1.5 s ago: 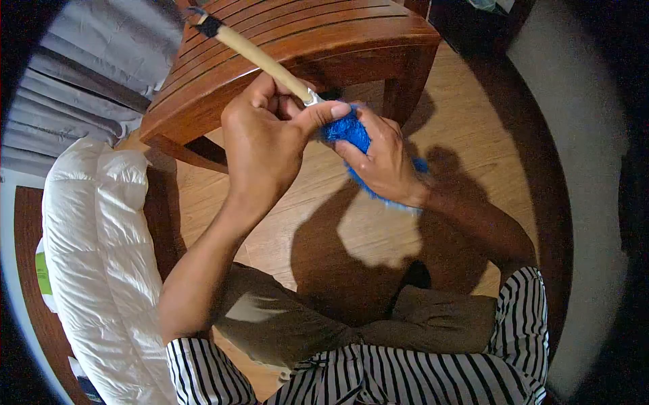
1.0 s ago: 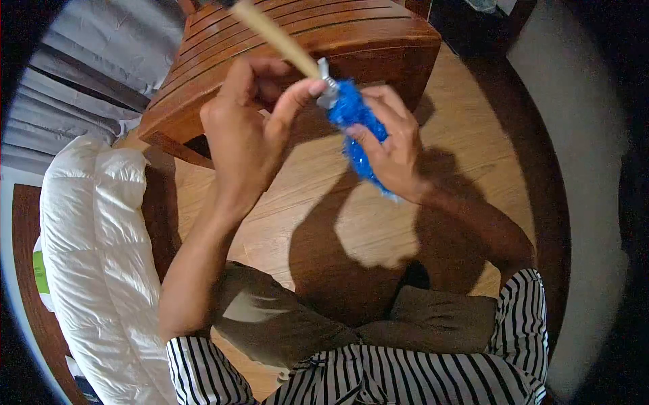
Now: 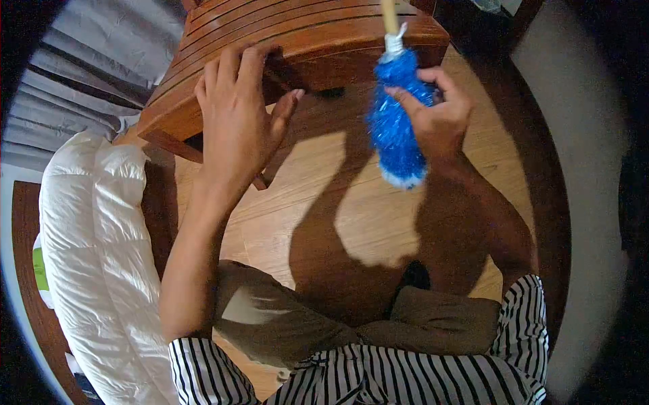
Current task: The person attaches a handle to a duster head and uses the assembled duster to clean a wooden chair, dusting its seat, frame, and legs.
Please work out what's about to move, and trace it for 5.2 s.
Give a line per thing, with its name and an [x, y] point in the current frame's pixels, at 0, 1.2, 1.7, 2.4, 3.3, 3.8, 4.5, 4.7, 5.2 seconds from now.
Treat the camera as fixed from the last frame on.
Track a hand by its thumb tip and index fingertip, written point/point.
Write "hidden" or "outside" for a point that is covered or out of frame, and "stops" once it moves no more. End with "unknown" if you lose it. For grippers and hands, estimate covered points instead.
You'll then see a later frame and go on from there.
blue duster with wooden handle: [396, 77] [408, 81] [413, 83] [392, 91] [447, 73] [439, 90] stops
slatted wooden chair: [299, 32] [299, 32] [299, 32] [299, 32] [299, 32] [281, 35] [286, 32] stops
left hand: [294, 89]/[276, 48] [292, 93]/[275, 48] [291, 96]/[278, 48] [286, 98]/[278, 44] [279, 91]/[259, 52] [247, 114]/[229, 132] [244, 112]/[234, 121] [241, 110]/[232, 122] [229, 111]/[227, 127]
right hand: [392, 88]/[413, 80] [396, 88]/[415, 80] [406, 93]/[418, 77] [389, 103]/[393, 77] [444, 69]/[444, 59] [438, 78]/[438, 78] [434, 73]/[435, 72] stops

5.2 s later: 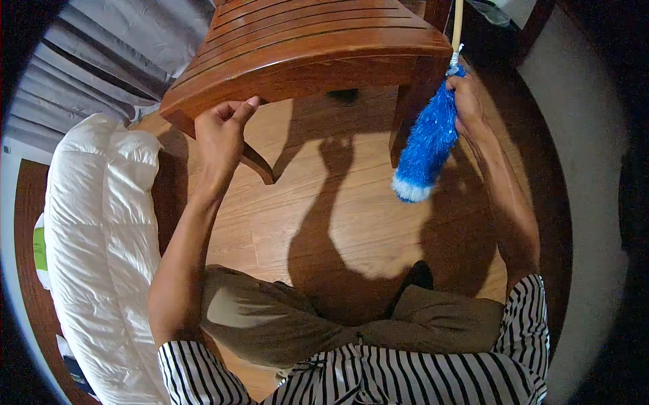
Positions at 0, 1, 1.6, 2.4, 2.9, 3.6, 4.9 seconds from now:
blue duster with wooden handle: [445, 98] [415, 106] [405, 83] [398, 78] [374, 93] [372, 57] [334, 78]
slatted wooden chair: [314, 34] [288, 44] [270, 48] [275, 45] [259, 52] [244, 54] [270, 53]
left hand: [254, 99]/[250, 116] [197, 96]/[210, 119] [220, 97]/[245, 125] [233, 84]/[253, 109] [201, 104]/[221, 119] [196, 113]/[222, 117] [148, 112]/[155, 103]
right hand: [443, 82]/[445, 84] [414, 96]/[413, 98] [407, 74]/[404, 73] [397, 67]/[394, 65] [371, 83]/[366, 80] [383, 39]/[371, 34] [341, 75]/[313, 71]

